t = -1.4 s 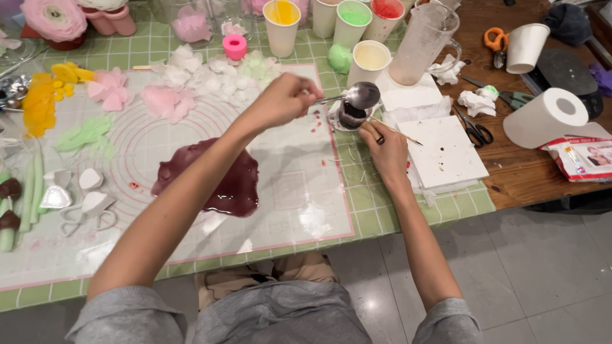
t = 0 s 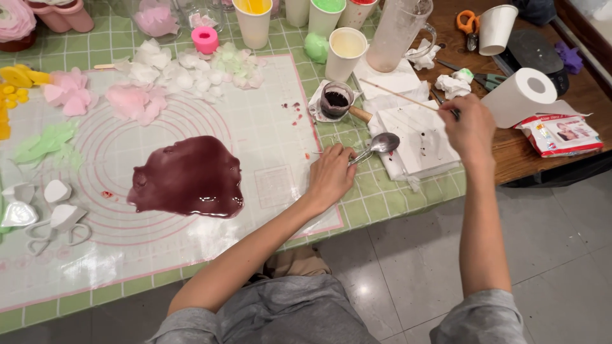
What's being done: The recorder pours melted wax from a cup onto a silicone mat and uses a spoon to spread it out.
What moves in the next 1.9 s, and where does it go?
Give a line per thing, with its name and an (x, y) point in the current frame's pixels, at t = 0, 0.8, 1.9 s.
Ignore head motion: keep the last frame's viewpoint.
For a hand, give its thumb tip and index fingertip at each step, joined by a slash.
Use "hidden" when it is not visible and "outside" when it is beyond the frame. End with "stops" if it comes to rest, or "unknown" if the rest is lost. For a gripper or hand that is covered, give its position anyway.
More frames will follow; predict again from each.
thin wooden stirring stick: (405, 97) (338, 56) (368, 59)
left hand: (354, 166)/(354, 156) (348, 32)/(342, 43) (364, 71)/(362, 69)
right hand: (440, 112)/(444, 110) (383, 104)/(397, 91) (359, 116)/(366, 119)

